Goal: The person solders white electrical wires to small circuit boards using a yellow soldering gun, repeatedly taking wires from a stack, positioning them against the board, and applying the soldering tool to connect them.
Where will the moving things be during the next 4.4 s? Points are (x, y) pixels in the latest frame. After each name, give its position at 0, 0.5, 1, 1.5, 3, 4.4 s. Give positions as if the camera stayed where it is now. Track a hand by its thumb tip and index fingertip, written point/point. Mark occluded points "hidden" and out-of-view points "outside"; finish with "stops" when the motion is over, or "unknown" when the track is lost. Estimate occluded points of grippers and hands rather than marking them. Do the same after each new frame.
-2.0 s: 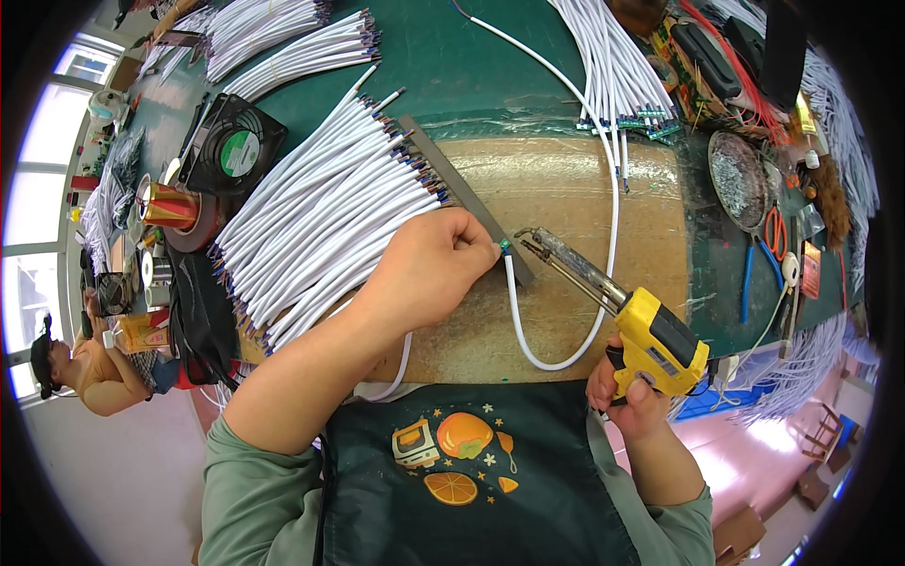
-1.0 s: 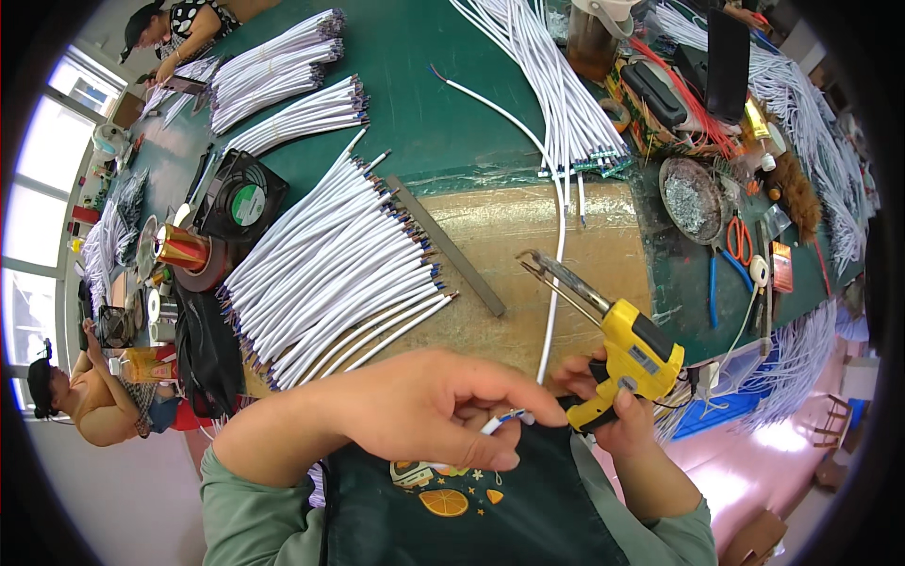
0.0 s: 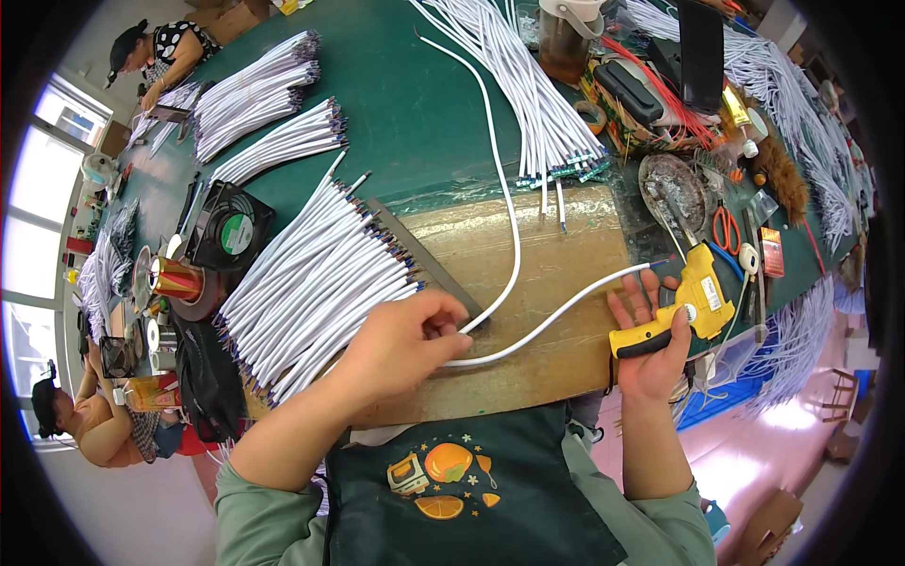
yellow soldering gun: (700, 290) (644, 279) (624, 290) (631, 297) (559, 298) (513, 296)
long white wire assembly with green circuit board: (515, 269) (423, 214) (454, 237) (454, 237) (453, 253) (456, 258)
short white wire: hidden hidden hidden (325, 391) (334, 376) (337, 373)
left hand: (462, 342)/(457, 328) (447, 267)/(439, 258) (440, 290)/(429, 286) (421, 330)/(415, 325) (448, 339)/(441, 334) (450, 334)/(447, 319)
right hand: (686, 310)/(667, 278) (621, 311)/(615, 261) (605, 324)/(590, 274) (610, 335)/(590, 287) (512, 348)/(513, 301) (490, 350)/(486, 315)

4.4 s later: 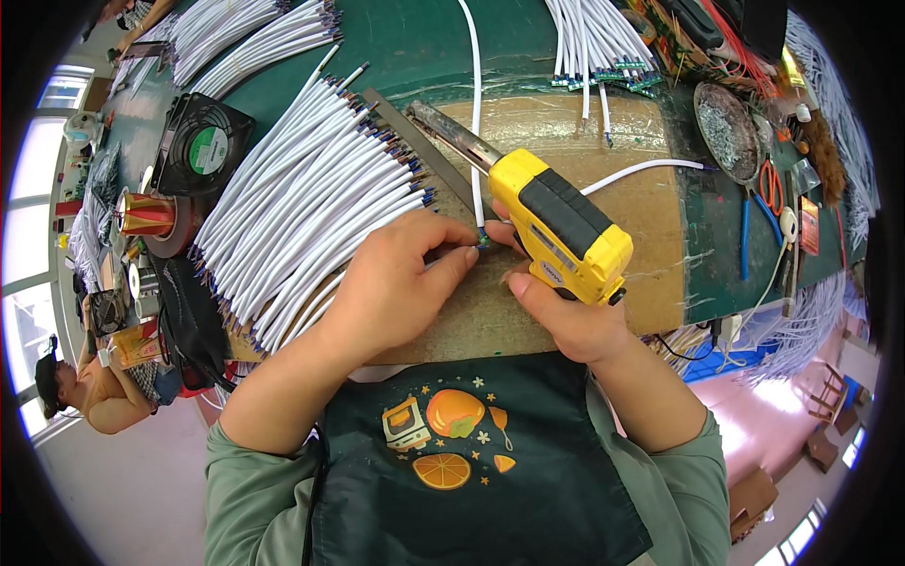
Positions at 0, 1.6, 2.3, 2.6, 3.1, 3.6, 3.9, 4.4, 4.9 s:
yellow soldering gun: (549, 215) (624, 336) (626, 330) (625, 331) (643, 325) (722, 361) (627, 217) (633, 215) (640, 336)
long white wire assembly with green circuit board: (477, 163) (475, 142) (475, 142) (475, 142) (476, 134) (601, 214) (543, 286) (541, 284) (603, 239)
short white wire: (322, 308) (336, 304) (333, 307) (337, 303) (344, 296) (419, 390) (385, 352) (369, 348) (365, 352)
left hand: (466, 258)/(462, 238) (472, 230)/(467, 230) (473, 227)/(466, 230) unknown
right hand: (515, 281)/(513, 236) (577, 379)/(579, 370) (580, 379)/(583, 342) (581, 379)/(583, 345) (606, 378)/(599, 315) (668, 416)/(653, 315) (586, 274)/(583, 186) (594, 269)/(584, 189) (604, 394)/(605, 335)

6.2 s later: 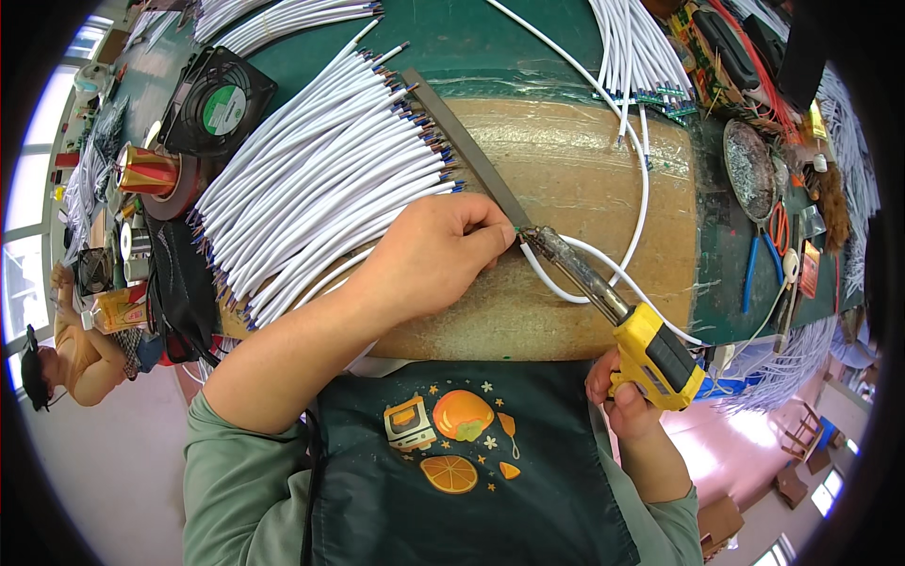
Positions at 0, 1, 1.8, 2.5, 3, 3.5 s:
yellow soldering gun: (651, 350) (701, 352) (677, 347) (640, 327) stops
short white wire: (368, 350) (425, 359) (428, 313) (426, 301) stops
left hand: (505, 235)/(500, 248) (556, 277)/(541, 256) (512, 166)/(498, 163) (525, 167)/(515, 159) stops
right hand: (621, 394)/(612, 351) (670, 393)/(661, 325) (636, 408)/(631, 337) (616, 394)/(598, 317) stops

